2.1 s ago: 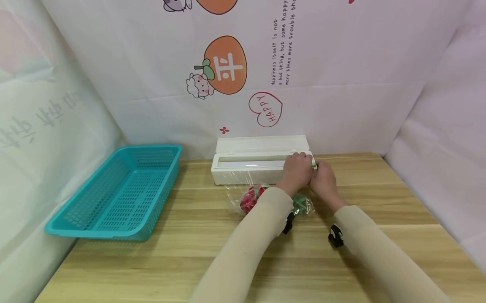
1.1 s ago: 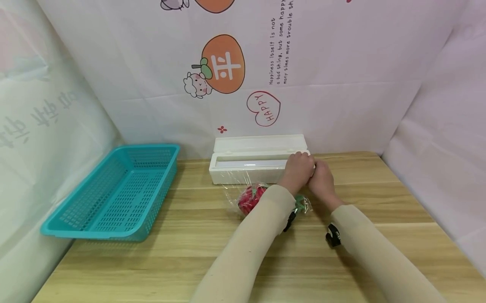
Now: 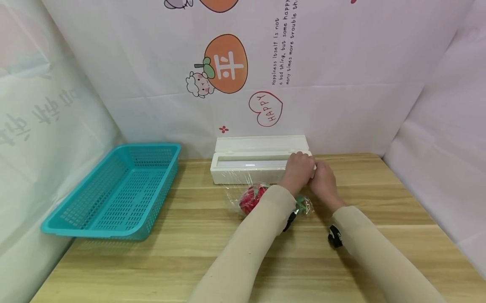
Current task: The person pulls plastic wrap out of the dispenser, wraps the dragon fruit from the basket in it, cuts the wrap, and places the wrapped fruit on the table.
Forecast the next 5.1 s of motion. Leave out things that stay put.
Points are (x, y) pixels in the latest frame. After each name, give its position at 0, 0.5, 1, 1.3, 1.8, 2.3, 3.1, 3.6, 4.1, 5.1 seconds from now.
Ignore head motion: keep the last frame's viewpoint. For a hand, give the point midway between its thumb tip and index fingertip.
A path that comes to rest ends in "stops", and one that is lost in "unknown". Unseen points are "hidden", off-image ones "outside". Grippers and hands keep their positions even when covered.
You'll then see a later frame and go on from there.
left hand: (314, 164) (308, 166) (304, 168) (302, 166) (298, 165) (295, 164) (276, 165) (273, 164) (272, 164) (261, 164)

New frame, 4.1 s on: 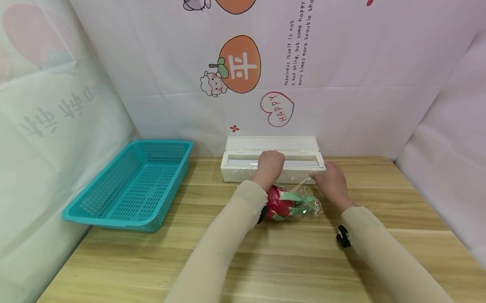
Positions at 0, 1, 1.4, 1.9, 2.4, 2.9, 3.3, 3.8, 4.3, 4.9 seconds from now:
left hand: (282, 164) (271, 164) (259, 164) (254, 164) (249, 164) (244, 164) (233, 164) (226, 164) stops

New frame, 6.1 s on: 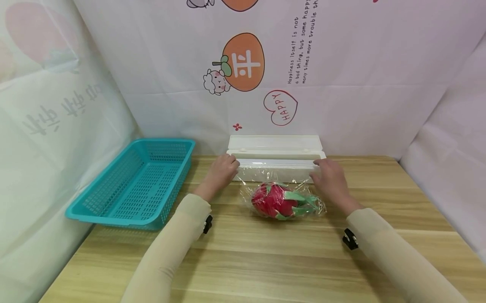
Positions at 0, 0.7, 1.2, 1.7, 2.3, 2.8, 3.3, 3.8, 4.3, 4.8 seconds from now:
sheet of clear plastic wrap: (278, 188) (278, 187) (278, 188) (278, 188) (279, 190) (279, 191) (279, 194) (280, 197) stops
left hand: (242, 168) (239, 166) (240, 167) (240, 171) (241, 170) (240, 174) (239, 178) (239, 184) (238, 187) (239, 191)
right hand: (318, 169) (313, 171) (315, 171) (316, 172) (318, 173) (319, 175) (321, 181) (321, 191) (319, 200) (316, 200)

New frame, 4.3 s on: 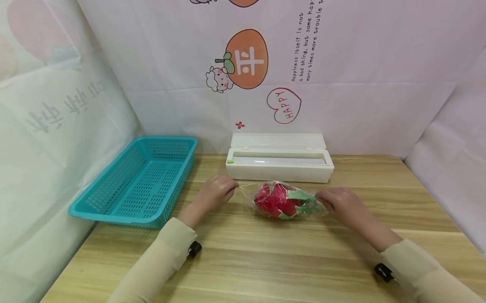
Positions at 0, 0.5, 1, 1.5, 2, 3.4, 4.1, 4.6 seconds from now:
left hand: (241, 186) (242, 190) (258, 188) (272, 194) (269, 192) (268, 195) (264, 197) (259, 193)
right hand: (323, 199) (320, 200) (317, 194) (307, 201) (302, 202) (298, 200) stops

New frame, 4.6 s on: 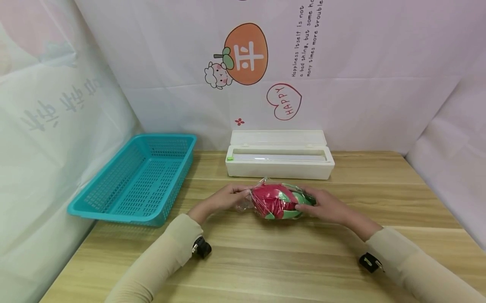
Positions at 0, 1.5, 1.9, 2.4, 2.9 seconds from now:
right hand: (299, 196) (303, 199) (310, 203) stops

